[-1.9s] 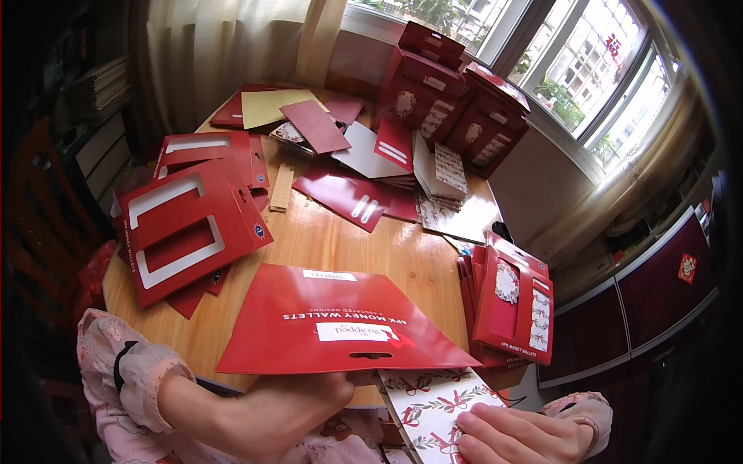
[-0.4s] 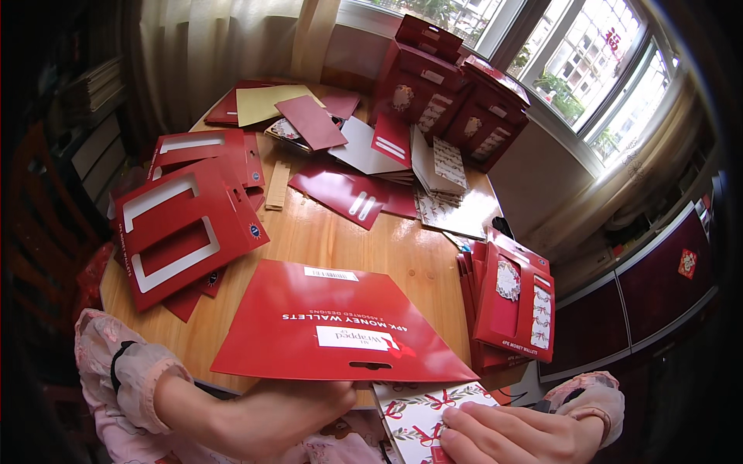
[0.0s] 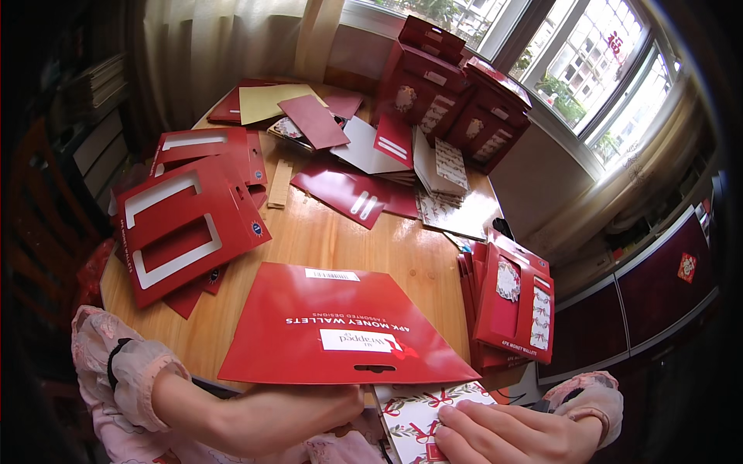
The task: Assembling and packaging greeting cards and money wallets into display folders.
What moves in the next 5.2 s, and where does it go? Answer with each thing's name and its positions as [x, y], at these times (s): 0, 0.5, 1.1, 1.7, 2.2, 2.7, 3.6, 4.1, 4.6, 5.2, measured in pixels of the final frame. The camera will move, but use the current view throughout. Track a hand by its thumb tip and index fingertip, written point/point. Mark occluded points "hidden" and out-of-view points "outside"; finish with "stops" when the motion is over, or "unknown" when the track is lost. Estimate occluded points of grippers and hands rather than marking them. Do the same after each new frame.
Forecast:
red money wallet display folder: [341, 326] [342, 328] [340, 321] [351, 310] [349, 306] [352, 312] [353, 339] [347, 349] [348, 343] [345, 349]
white bow-patterned money wallets: [434, 422] [412, 416] [405, 393] [414, 374] [413, 359] [404, 366] hidden hidden hidden hidden
left hand: [320, 399]/[322, 385] [316, 385]/[308, 387] [308, 378]/[328, 365] [303, 361]/[326, 348] [307, 351]/[332, 341] [309, 363]/[337, 348] [312, 404]/[341, 385] [312, 413]/[340, 393] [311, 418]/[334, 393] [308, 419]/[330, 394]
right hand: [462, 451]/[463, 427] [438, 425]/[430, 395] [438, 401]/[434, 382] [452, 386]/[446, 356] [454, 374]/[450, 343] [450, 387]/[444, 357] [438, 422]/[437, 401] [424, 418]/[410, 393] [428, 419]/[427, 411] [432, 425]/[410, 388]

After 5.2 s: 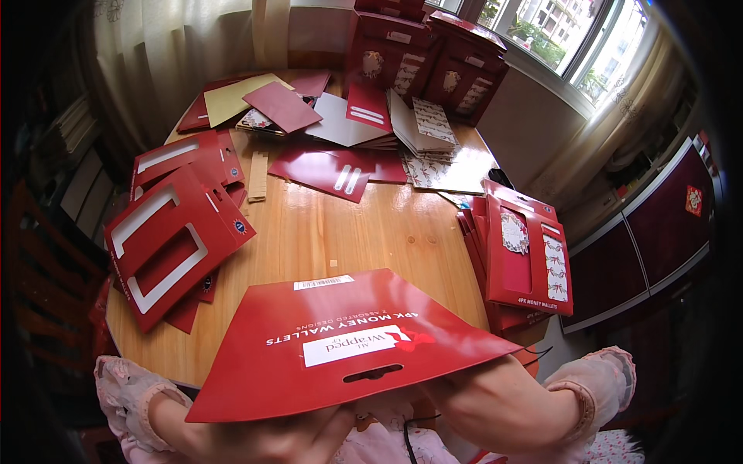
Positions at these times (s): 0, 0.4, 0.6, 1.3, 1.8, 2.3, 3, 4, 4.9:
red money wallet display folder: [342, 335] [347, 348] [347, 346] [340, 352] [344, 339] [349, 352] [357, 361] [352, 369] [357, 365]
left hand: [313, 417]/[332, 387] [319, 425]/[338, 395] [325, 426]/[344, 396] [320, 424]/[339, 393] [316, 419]/[333, 391] [323, 433]/[340, 405] [318, 439]/[334, 413] [306, 445]/[320, 419] [297, 455]/[310, 431]
right hand: [452, 403]/[421, 366] [452, 421]/[427, 397] [450, 422]/[423, 394] [438, 416]/[425, 400] [443, 412]/[420, 388] [428, 415]/[417, 388] unknown

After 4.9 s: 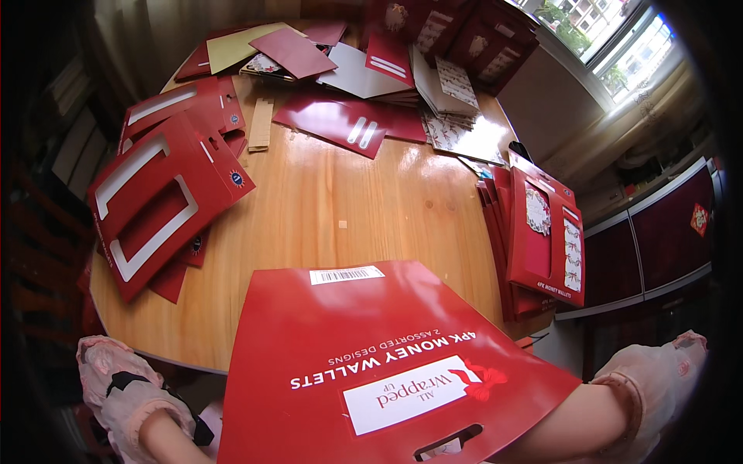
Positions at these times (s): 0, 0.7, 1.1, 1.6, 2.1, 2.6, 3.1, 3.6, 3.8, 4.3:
red money wallet display folder: [374, 355] [379, 346] [380, 343] [389, 342] [382, 347] [383, 344] [397, 343] [386, 344] [392, 346] [398, 352]
left hand: [303, 461]/[319, 437] [356, 259]/[355, 254] [398, 242]/[387, 254] [393, 232]/[387, 238] [393, 243]/[385, 247] stops

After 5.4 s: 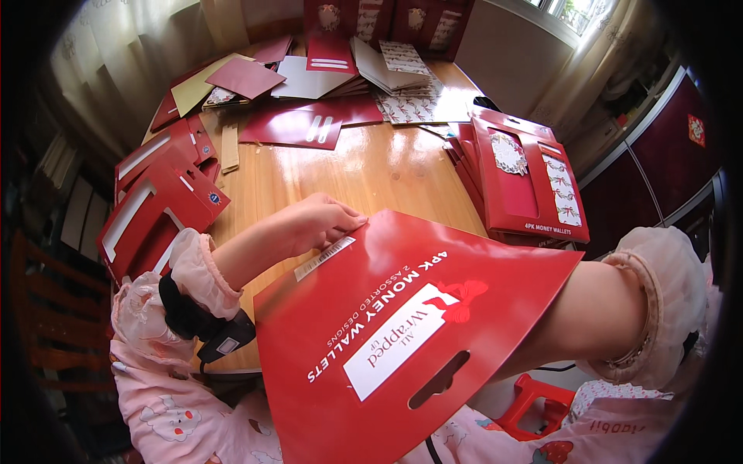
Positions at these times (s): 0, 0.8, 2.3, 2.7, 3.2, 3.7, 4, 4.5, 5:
red money wallet display folder: [395, 319] [377, 311] [370, 186] [374, 175] [383, 198] [391, 239] [392, 248] [384, 223] [381, 224]
left hand: [363, 220]/[365, 229] [360, 225]/[363, 230] [137, 70]/[164, 57] [355, 209]/[388, 150] [356, 265]/[399, 211] [356, 322]/[427, 247] [349, 307]/[398, 234] [362, 261]/[361, 216] [369, 292]/[357, 244]

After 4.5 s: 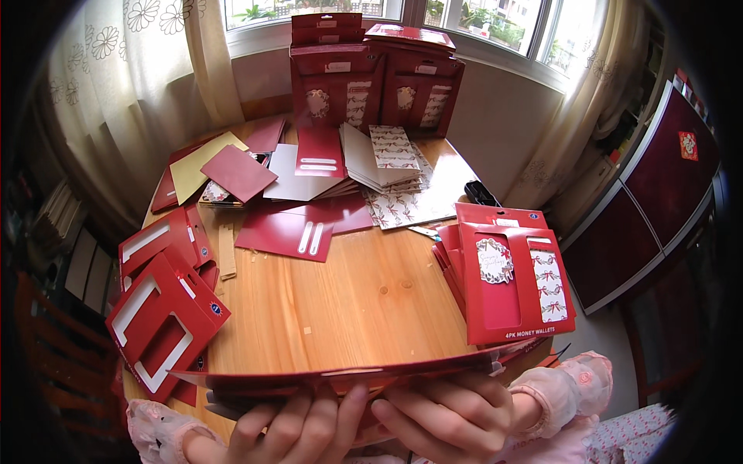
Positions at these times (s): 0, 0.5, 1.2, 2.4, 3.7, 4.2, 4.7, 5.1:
red money wallet display folder: [358, 392] [357, 389] [358, 386] [354, 388] [338, 402] [356, 398] stops
left hand: [342, 415]/[339, 389] [347, 437]/[338, 404] [318, 420]/[310, 407] [270, 420]/[275, 420] [229, 411]/[215, 397] [251, 410]/[250, 390] [260, 401]/[252, 400] [244, 397]/[234, 410]
right hand: [410, 419]/[391, 396] [410, 418]/[397, 398] [410, 406]/[405, 392] [443, 406]/[434, 393] [446, 417]/[424, 406] [422, 431]/[406, 413] [416, 429]/[408, 407] [444, 419]/[453, 405]

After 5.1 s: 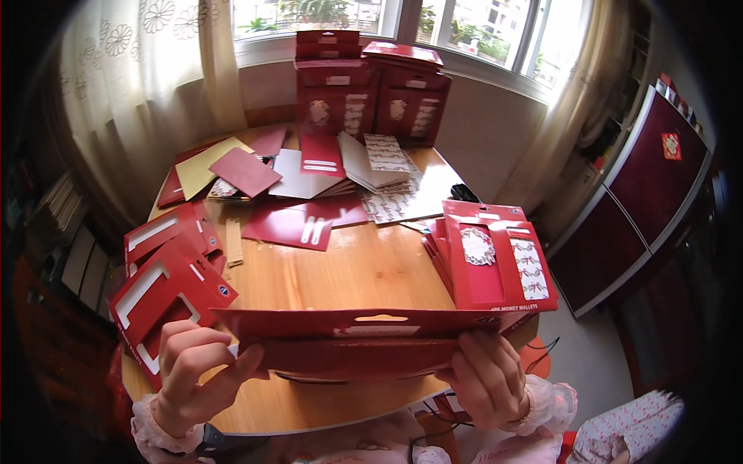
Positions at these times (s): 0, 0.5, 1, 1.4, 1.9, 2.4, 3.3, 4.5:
red money wallet display folder: [362, 346] [367, 342] [365, 344] [364, 340] [367, 343] [373, 327] [367, 339] [354, 356]
left hand: [256, 355]/[248, 363] [257, 360]/[255, 353] [246, 366]/[249, 358] [247, 368]/[248, 360] [255, 372]/[252, 362] [322, 370]/[324, 318] [330, 379]/[352, 349] [337, 393]/[351, 361]
right hand: [443, 369]/[450, 350] [471, 368]/[458, 351] [469, 346]/[473, 335] [471, 345]/[470, 328] [469, 354]/[465, 342] [463, 365]/[445, 334] [436, 375]/[421, 347] [395, 392]/[387, 357]

